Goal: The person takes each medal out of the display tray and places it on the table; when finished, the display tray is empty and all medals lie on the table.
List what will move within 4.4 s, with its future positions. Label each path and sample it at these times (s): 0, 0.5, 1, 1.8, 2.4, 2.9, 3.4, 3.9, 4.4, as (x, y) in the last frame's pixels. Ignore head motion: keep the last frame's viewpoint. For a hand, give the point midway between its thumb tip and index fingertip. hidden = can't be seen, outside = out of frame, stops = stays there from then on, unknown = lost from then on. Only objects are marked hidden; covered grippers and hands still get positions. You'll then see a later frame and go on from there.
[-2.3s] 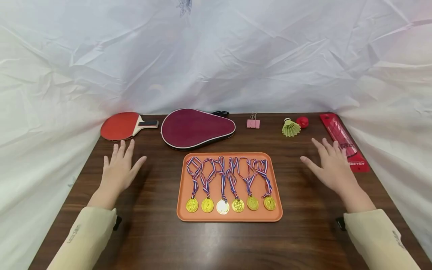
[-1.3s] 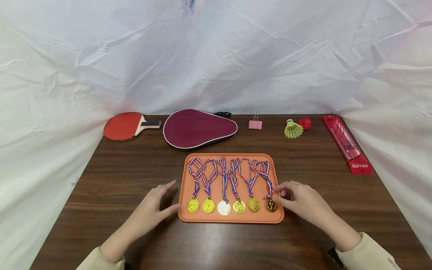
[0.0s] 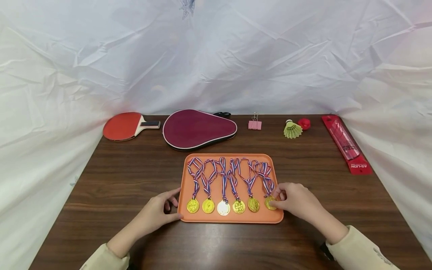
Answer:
gold medal with striped ribbon: (271, 203) (276, 191) (289, 170) (293, 174) (291, 177) stops
right hand: (275, 204) (278, 191) (294, 167) (299, 173) (297, 176) (297, 176) (297, 170) (268, 192) (257, 206)

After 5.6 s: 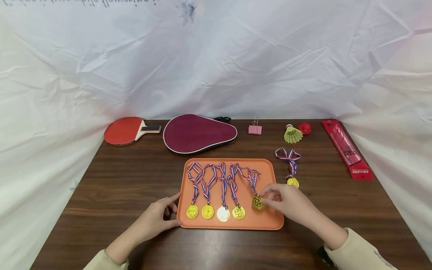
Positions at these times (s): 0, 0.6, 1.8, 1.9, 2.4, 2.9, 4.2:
gold medal with striped ribbon: (259, 202) (283, 185) (321, 171) (321, 174) (319, 183) stops
right hand: (263, 202) (290, 184) (330, 170) (330, 174) (327, 183) (325, 184) (260, 197)

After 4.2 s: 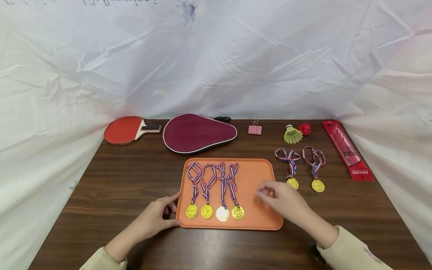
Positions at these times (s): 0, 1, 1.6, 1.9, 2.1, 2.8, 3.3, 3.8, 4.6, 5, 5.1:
gold medal with striped ribbon: (238, 213) (237, 213) (238, 212) (240, 213) (243, 209) (261, 188) (297, 182) (343, 181) (349, 208) stops
right hand: (259, 197) (240, 214) (241, 213) (244, 214) (247, 209) (269, 188) (306, 183) (354, 184) (359, 207) (356, 210) (356, 210)

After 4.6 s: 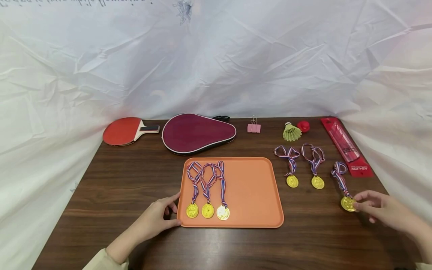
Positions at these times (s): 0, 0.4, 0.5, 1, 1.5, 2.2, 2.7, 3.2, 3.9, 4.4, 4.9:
gold medal with striped ribbon: (192, 211) (192, 211) (192, 211) (192, 211) (192, 211) (192, 211) (192, 211) (192, 210) (189, 211) (180, 199) (155, 177)
left hand: (182, 209) (181, 209) (181, 209) (181, 209) (181, 209) (182, 209) (185, 208) (192, 211) (187, 213) (178, 198) (153, 178)
right hand: (358, 203) (356, 207) (356, 206) (336, 190) (282, 183) (275, 178) stops

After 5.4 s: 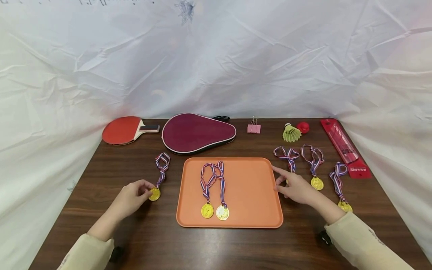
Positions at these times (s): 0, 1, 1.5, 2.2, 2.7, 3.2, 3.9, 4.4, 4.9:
gold medal with striped ribbon: (207, 211) (207, 211) (207, 211) (207, 210) (206, 210) (203, 207) (165, 179) (130, 172) (130, 190)
left hand: (152, 192) (170, 196) (203, 210) (207, 215) (205, 213) (203, 207) (161, 180) (126, 173) (127, 189)

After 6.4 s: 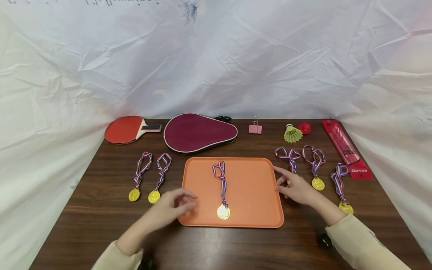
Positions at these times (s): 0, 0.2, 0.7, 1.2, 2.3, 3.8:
gold medal with striped ribbon: (223, 212) (223, 212) (224, 212) (224, 213) (209, 199) hidden
left hand: (195, 203) (211, 210) (223, 213) (223, 216) (206, 197) unknown

